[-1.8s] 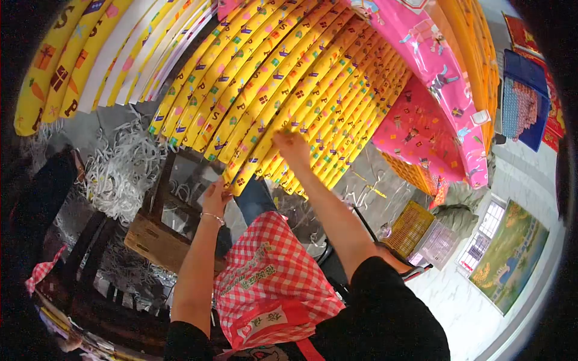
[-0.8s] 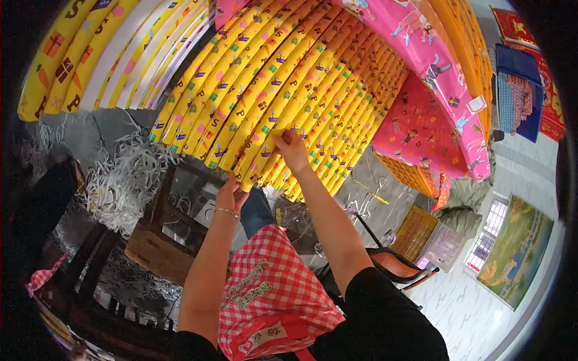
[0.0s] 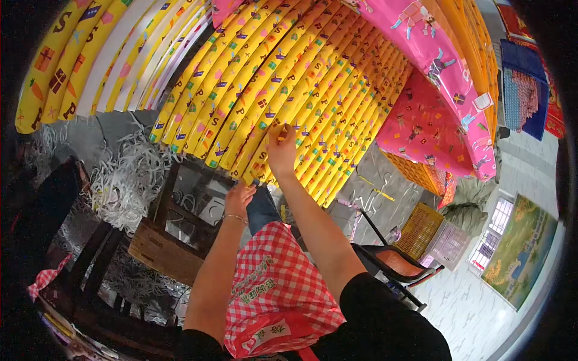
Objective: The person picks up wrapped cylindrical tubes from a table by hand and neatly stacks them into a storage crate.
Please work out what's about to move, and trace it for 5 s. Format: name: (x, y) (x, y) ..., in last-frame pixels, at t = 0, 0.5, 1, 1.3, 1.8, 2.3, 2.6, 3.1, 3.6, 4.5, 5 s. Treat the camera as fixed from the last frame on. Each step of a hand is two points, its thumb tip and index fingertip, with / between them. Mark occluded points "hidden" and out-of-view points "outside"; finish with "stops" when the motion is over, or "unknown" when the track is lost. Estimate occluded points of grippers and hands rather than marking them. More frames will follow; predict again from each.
left hand: (243, 181)/(247, 179) (228, 191)/(233, 190) outside/(147, 357) outside outside outside outside outside outside unknown
right hand: (270, 132)/(284, 126) (270, 122)/(287, 113) (235, 179)/(236, 164) (161, 258)/(162, 251) (164, 318)/(162, 310) (144, 336)/(140, 329) unknown

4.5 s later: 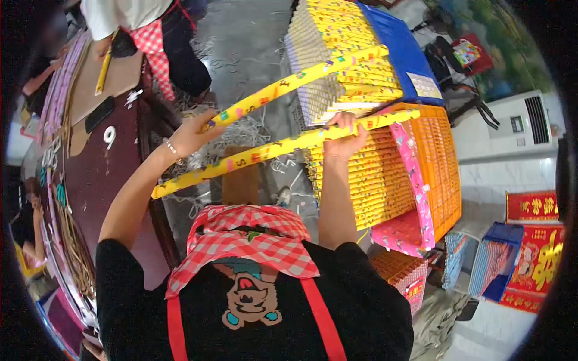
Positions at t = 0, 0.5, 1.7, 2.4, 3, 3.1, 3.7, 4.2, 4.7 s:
yellow patterned wrapped tube: (266, 95) (266, 109) (321, 179) (354, 219) (346, 184) (347, 181) (346, 182) (346, 182) hidden
yellow patterned wrapped tube: (289, 145) (288, 152) (331, 182) (363, 219) (351, 188) (352, 185) (353, 185) (350, 182) hidden
left hand: (221, 130)/(217, 121) (232, 148)/(227, 126) (336, 183)/(347, 188) (322, 230)/(319, 220) (312, 194)/(311, 189) (311, 193)/(310, 188) (316, 189)/(313, 186) (319, 189)/(316, 186) (308, 194)/(307, 193)
right hand: (362, 124)/(354, 127) (373, 132)/(365, 133) (320, 233)/(324, 222) (367, 209)/(366, 209) (359, 178)/(359, 182) (360, 179)/(360, 184) (362, 185)/(362, 188) (365, 183)/(367, 187) (358, 189)/(360, 191)

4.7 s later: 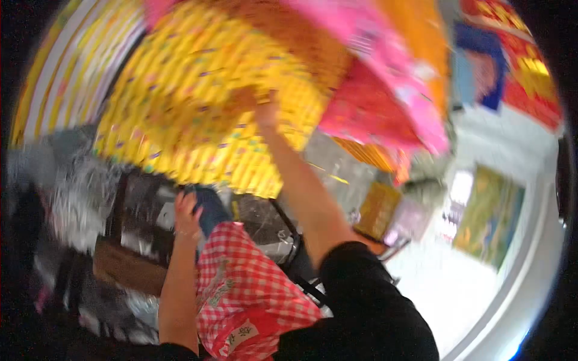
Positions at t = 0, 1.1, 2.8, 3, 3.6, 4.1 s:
right hand: (252, 98)/(258, 94) (131, 247)/(139, 239) unknown

